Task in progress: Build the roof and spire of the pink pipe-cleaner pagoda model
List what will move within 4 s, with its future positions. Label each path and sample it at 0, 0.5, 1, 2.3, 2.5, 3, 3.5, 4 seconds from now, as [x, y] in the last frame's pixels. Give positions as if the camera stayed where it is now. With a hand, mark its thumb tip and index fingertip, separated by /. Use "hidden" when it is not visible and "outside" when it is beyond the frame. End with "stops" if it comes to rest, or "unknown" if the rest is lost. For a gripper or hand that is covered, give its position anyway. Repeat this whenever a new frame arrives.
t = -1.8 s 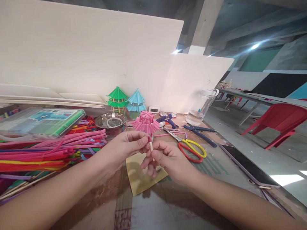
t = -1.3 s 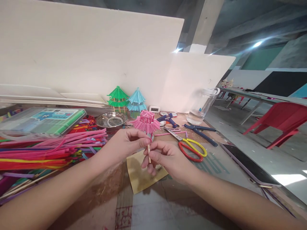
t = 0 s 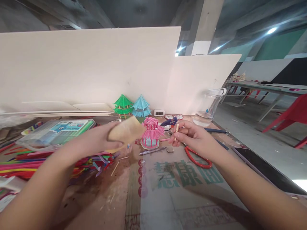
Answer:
short wooden stick: [177, 132] [178, 135] hidden hidden hidden hidden hidden [165, 122]
tan sandpaper sheet: [126, 132] [119, 129] [122, 128] [119, 126] stops
purple pen: [152, 151] [152, 151] [152, 151] [152, 151] [152, 151] [153, 150] [155, 139] [157, 151]
left hand: [123, 143]/[126, 126] [114, 128]/[115, 124] [121, 137]/[117, 127] [118, 132]/[118, 123] [128, 123]/[124, 126] [140, 155]/[142, 155] [145, 147]/[147, 149] [164, 187]/[150, 173]
right hand: [172, 133]/[175, 134] [174, 138]/[174, 140] [162, 194]/[159, 175] [123, 147]/[127, 156] [166, 115]/[165, 129] [188, 104]/[183, 116] [176, 102]/[172, 119] [166, 108]/[164, 122]

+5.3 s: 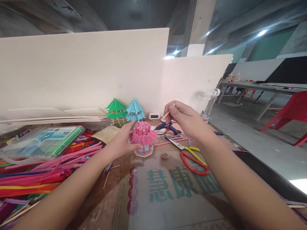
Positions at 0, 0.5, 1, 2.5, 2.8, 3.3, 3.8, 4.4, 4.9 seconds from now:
short wooden stick: [167, 113] [165, 119] [151, 131] [149, 136] [150, 136] [150, 136] [150, 136] [150, 139] [143, 128]
pink pagoda model: [143, 139] [145, 143] [149, 162] [149, 161] [149, 161] [149, 161] [149, 161] [149, 161] [145, 154]
left hand: [142, 145]/[135, 120] [141, 145]/[134, 120] [142, 177]/[144, 136] [150, 129]/[151, 132] [151, 129]/[153, 132] [151, 129]/[152, 132] [152, 129]/[153, 133] [151, 130]/[152, 134] [142, 120]/[143, 123]
right hand: [165, 104]/[165, 115] [160, 113]/[160, 122] [148, 133]/[151, 136] [149, 140]/[148, 142] [150, 139]/[151, 142] [149, 139]/[150, 141] [149, 139]/[148, 142] [156, 161]/[144, 135] [150, 149]/[144, 135]

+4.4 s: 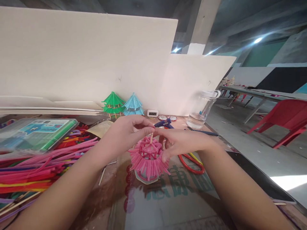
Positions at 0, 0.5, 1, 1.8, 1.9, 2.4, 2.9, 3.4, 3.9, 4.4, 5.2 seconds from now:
short wooden stick: [152, 137] [145, 125] [138, 120] [137, 132] [137, 134] [138, 136] [138, 137] [134, 133] [123, 119] [130, 119] [133, 120]
pink pagoda model: [149, 160] [145, 152] [143, 152] [141, 152] [143, 148] [140, 150] stops
blue hot glue gun: [165, 123] [165, 123] [165, 123] [165, 123] [165, 123] [165, 123] [165, 123] [165, 123] [164, 123] [164, 123] [178, 118]
left hand: [153, 128]/[154, 132] [145, 117]/[145, 119] [137, 110]/[138, 113] [140, 121]/[139, 126] [140, 123]/[139, 128] [141, 127]/[140, 132] [142, 126]/[141, 131] [140, 123]/[137, 130] [130, 110]/[126, 116] [132, 110]/[130, 115] [135, 110]/[132, 117]
right hand: [157, 160]/[144, 133] [150, 147]/[143, 133] [151, 132]/[148, 127] [147, 142]/[146, 125] [149, 139]/[146, 126] [151, 162]/[150, 146] [154, 174]/[149, 172] [160, 142]/[154, 136] [170, 127]/[172, 123] [163, 125]/[165, 124] [174, 124]/[170, 131]

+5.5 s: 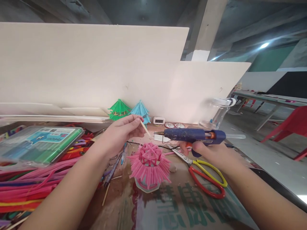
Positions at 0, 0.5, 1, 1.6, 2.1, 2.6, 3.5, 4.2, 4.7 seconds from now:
short wooden stick: [145, 129] [147, 127] [149, 127] [148, 127] [148, 127] [148, 128] [140, 122] [148, 137] [152, 140]
blue hot glue gun: [193, 136] [198, 143] [196, 143] [196, 143] [195, 143] [196, 144] [178, 123] [173, 132] [175, 134]
left hand: [146, 119]/[143, 123] [146, 116]/[143, 125] [146, 116]/[144, 126] [146, 116]/[144, 126] [146, 116]/[145, 125] [148, 116]/[145, 125] [140, 111]/[135, 118] [151, 126]/[146, 132] [153, 130]/[149, 136]
right hand: [196, 144]/[188, 155] [194, 156]/[184, 149] [193, 157]/[185, 150] [192, 157]/[186, 151] [193, 156]/[185, 153] [193, 157]/[188, 154] [173, 126]/[175, 129] [178, 128]/[181, 124] [168, 178]/[167, 142]

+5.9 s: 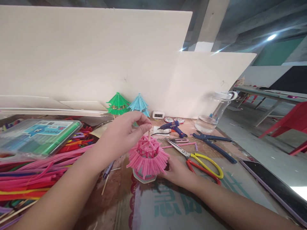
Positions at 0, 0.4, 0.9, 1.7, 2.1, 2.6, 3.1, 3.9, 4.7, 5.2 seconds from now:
left hand: [151, 124]/[147, 129] [151, 124]/[147, 130] [150, 125]/[147, 131] [150, 126]/[148, 131] [154, 129]/[151, 132] [153, 129]/[148, 136] [153, 129]/[148, 137] [152, 129]/[148, 122] [153, 157]/[151, 125] [154, 157]/[154, 128]
right hand: [151, 173]/[147, 161] [153, 171]/[150, 165] [154, 171]/[150, 164] [153, 171]/[148, 162] [153, 171]/[148, 162] [153, 171]/[148, 163] [153, 171]/[148, 164] [152, 175]/[147, 161] [159, 126]/[154, 123] [153, 127]/[150, 129]

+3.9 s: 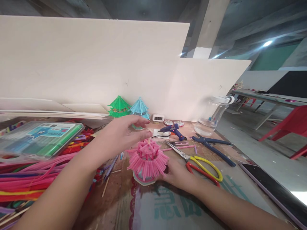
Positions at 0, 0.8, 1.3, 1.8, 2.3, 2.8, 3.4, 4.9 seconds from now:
short wooden stick: [148, 141] [148, 141] [154, 139] [154, 141] [154, 142] [154, 142] [154, 137] [153, 140]
left hand: [153, 132]/[149, 125] [153, 159]/[152, 128] [154, 159]/[155, 131] [155, 161]/[157, 132] [156, 160]/[158, 135] [156, 160]/[157, 134] [151, 138]/[155, 135] [146, 132]/[146, 125]
right hand: [152, 178]/[147, 164] [160, 129]/[155, 127] [154, 130]/[151, 132] [154, 131]/[151, 135] [153, 132]/[150, 137] [153, 131]/[149, 134] [157, 128]/[149, 130] unknown

